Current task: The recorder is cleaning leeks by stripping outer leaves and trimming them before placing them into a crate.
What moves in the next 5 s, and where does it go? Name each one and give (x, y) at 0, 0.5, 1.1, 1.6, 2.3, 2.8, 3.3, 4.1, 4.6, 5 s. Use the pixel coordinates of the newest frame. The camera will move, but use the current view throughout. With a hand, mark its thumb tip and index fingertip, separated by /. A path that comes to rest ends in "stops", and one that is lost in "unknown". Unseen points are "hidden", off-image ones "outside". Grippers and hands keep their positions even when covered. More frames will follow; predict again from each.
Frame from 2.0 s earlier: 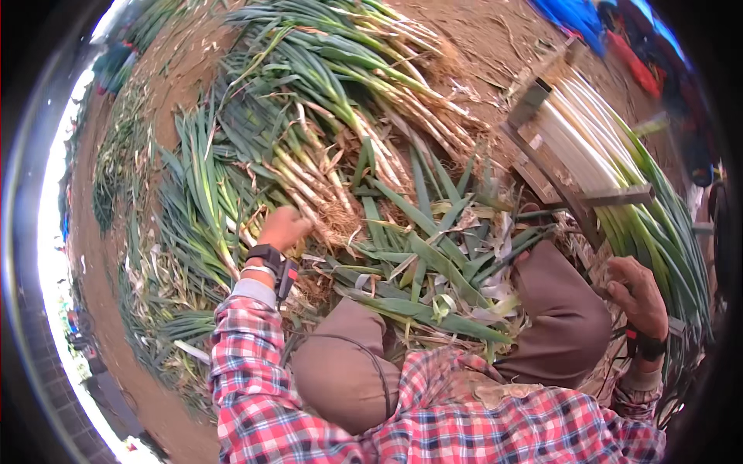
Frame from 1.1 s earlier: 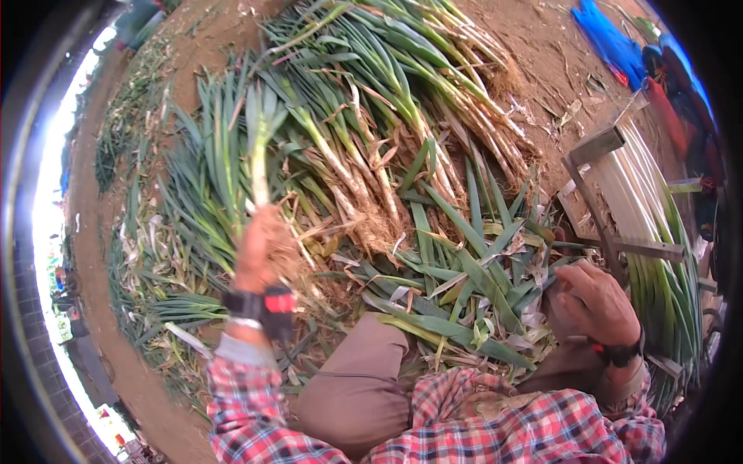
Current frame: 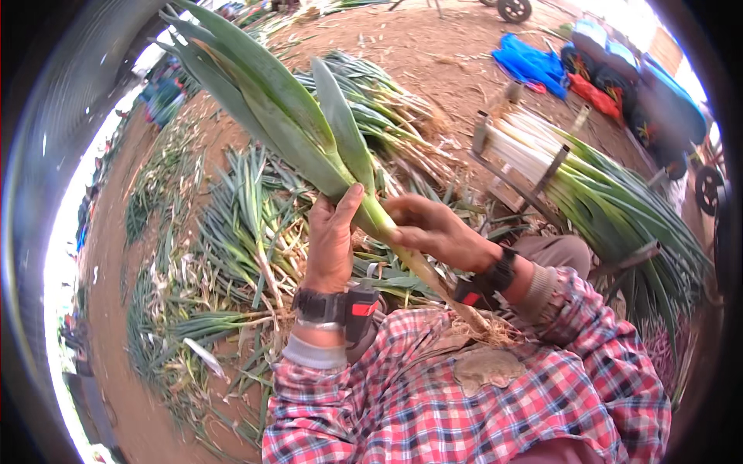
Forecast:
thick leek with white stalk: (366, 211) (391, 208) (365, 227) (363, 223) (339, 216) (338, 242) (272, 224) (333, 227) (210, 221) (260, 225)
green outer leek leaf with sheath: hidden hidden hidden hidden hidden hidden hidden (352, 263) (421, 293) hidden
left hand: (357, 189)/(358, 174) (371, 231)/(366, 226) (334, 200)/(344, 193) (363, 203)/(360, 194) (310, 179)/(320, 172) (325, 207)/(330, 199) (231, 187)/(240, 180) (326, 192)/(316, 186) (181, 186)/(182, 189) (209, 179)/(228, 170)
right hand: (392, 239)/(380, 213) (405, 223)/(396, 214) (380, 245)/(374, 227) (366, 243)/(358, 214) (366, 250)/(366, 223) (384, 288)/(394, 278) (429, 287)/(425, 259) (372, 277)/(374, 261) (469, 303)/(464, 292) (336, 285)/(328, 261)

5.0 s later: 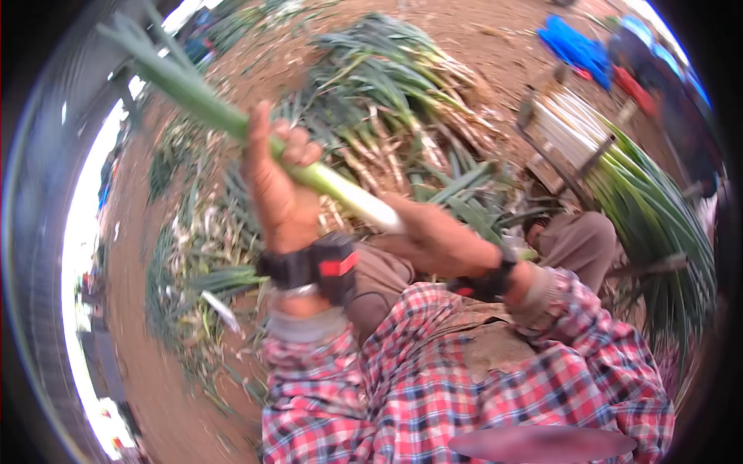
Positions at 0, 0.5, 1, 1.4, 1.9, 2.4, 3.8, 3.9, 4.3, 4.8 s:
thick leek with white stalk: (304, 171) (355, 159) (374, 160) (376, 160) (375, 164) (375, 160) (364, 145) (361, 145) (240, 138) (329, 165)
left hand: (251, 117)/(273, 109) (369, 184)/(381, 174) (400, 205)/(406, 181) (401, 191)/(402, 175) (406, 192)/(403, 183) (393, 188)/(399, 194) (338, 111)/(382, 118) (332, 111)/(371, 119) (209, 122)/(257, 111) (284, 140)/(353, 136)
right hand: (379, 243)/(373, 216) (418, 252)/(420, 238) (432, 253)/(443, 240) (450, 236)/(458, 216) (453, 233)/(458, 204) (456, 231)/(460, 201) (412, 225)/(396, 242) (416, 220)/(407, 244) (489, 260)/(494, 244) (404, 272)/(406, 257)

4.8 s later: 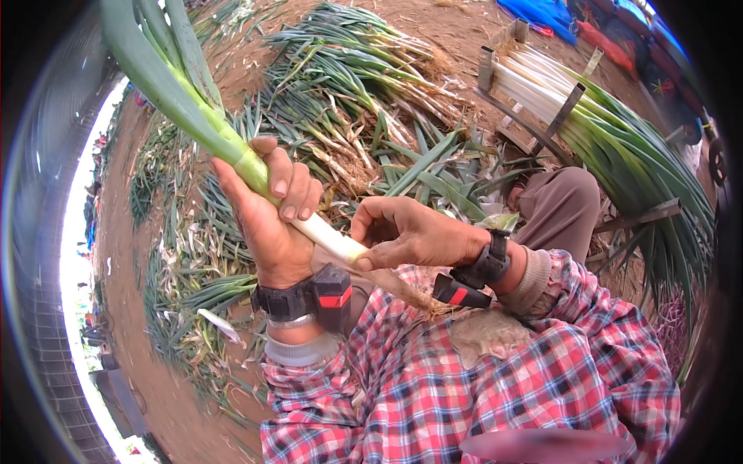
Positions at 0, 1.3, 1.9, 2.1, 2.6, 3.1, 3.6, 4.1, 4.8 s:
thick leek with white stalk: (258, 174) (205, 175) (308, 174) (298, 186) (323, 170) (334, 153) (455, 70) (492, 59) (563, 62)
left hand: (211, 160)/(273, 139) (178, 183)/(189, 156) (270, 173)/(269, 133) (240, 161)/(250, 130) (279, 134)/(283, 112) (295, 118)/(300, 100) (443, 55)/(422, 45) (457, 117)/(444, 110) (521, 104)/(512, 97)
right hand: (358, 265)/(360, 249) (404, 246)/(397, 229) (341, 194)/(335, 172) (327, 202)/(338, 187) (393, 2)/(373, 28) (424, 69)/(412, 80) (443, 125)/(411, 108) (548, 107)/(542, 90) (576, 60)/(574, 44)

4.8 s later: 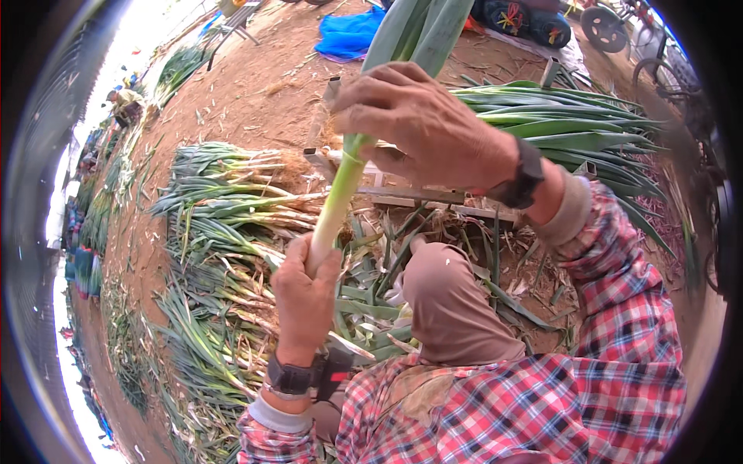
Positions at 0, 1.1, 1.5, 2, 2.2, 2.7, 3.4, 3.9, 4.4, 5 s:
thick leek with white stalk: (352, 162) (453, 101) (453, 119) (428, 150) (428, 148) hidden hidden hidden hidden hidden
slender leek with long leaves: hidden hidden hidden hidden hidden (219, 358) (237, 371) (196, 383) (217, 372) (213, 376)
left hand: (336, 250)/(327, 243) (281, 171)/(283, 165) (238, 226)/(229, 216) (374, 164)/(366, 144) (385, 158)/(375, 142) (257, 343)/(260, 340) (275, 385)/(279, 391) (273, 416)/(288, 405) (168, 360)/(179, 342) (170, 371)/(173, 352)
right hand: (362, 150)/(347, 134) (474, 105)/(461, 92) (458, 126)/(450, 117) (446, 166)/(430, 144) (449, 151)/(438, 136) (490, 154)/(482, 144) (371, 199)/(365, 193) (220, 357)/(227, 362) (272, 398)/(255, 368) (214, 403)/(201, 378)

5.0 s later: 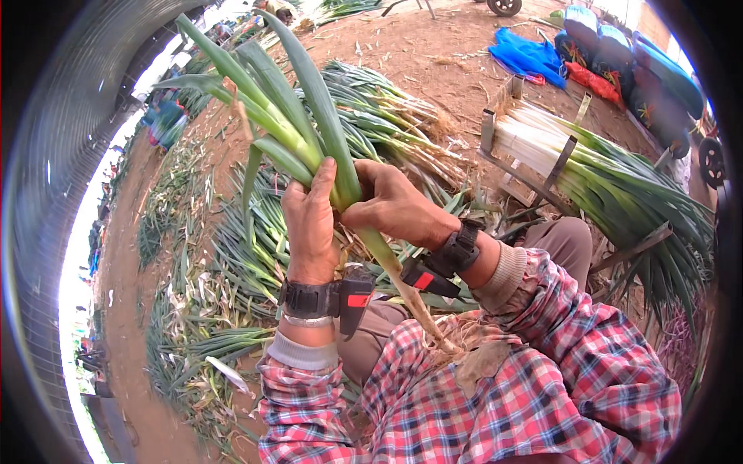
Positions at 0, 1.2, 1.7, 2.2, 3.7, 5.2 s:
slender leek with long leaves: (348, 203) (345, 220) (359, 232) (365, 229) (294, 235) (254, 256)
left hand: (325, 161)/(330, 156) (307, 173)/(318, 169) (334, 174)/(328, 162) (352, 192)/(334, 171) (258, 194)/(298, 162) (205, 215)/(216, 217)
right hand: (341, 220)/(340, 194) (463, 300)/(471, 291) (380, 250)/(384, 231) (393, 277)/(397, 267) (388, 239)/(393, 248) (397, 307)/(397, 297)

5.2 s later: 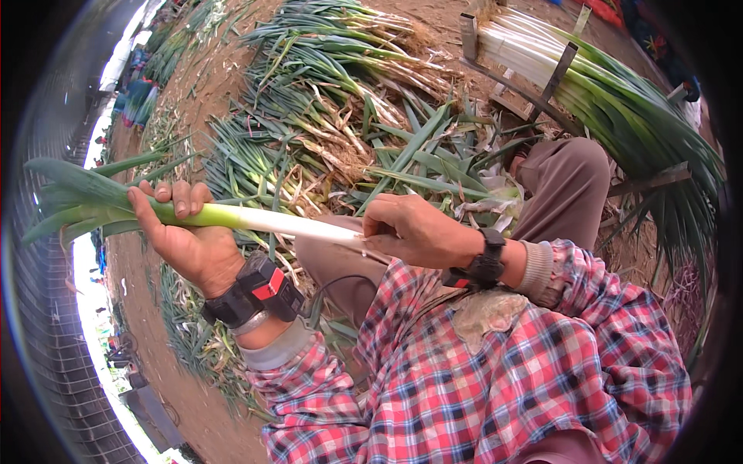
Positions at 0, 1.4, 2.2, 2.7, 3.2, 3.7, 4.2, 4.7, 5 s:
slender leek with long leaves: (203, 215) (198, 273) (207, 285) (198, 289) (214, 263) (219, 275) (229, 277) (229, 258) (228, 258)
left hand: (133, 193)/(148, 189) (133, 257)/(138, 261) (132, 294)/(141, 262) (142, 314)/(136, 253) (152, 258)/(166, 215) (146, 291)/(150, 233) (156, 291)/(159, 232) (178, 222)/(188, 234) (177, 229)/(188, 239)
right hand: (371, 245)/(371, 232) (460, 197)/(462, 193) (383, 256)/(380, 248) (354, 270)/(347, 252) (347, 269)/(345, 260) (369, 280)/(369, 268) (375, 284)/(379, 276) (408, 268)/(406, 257) (406, 265)/(402, 256)

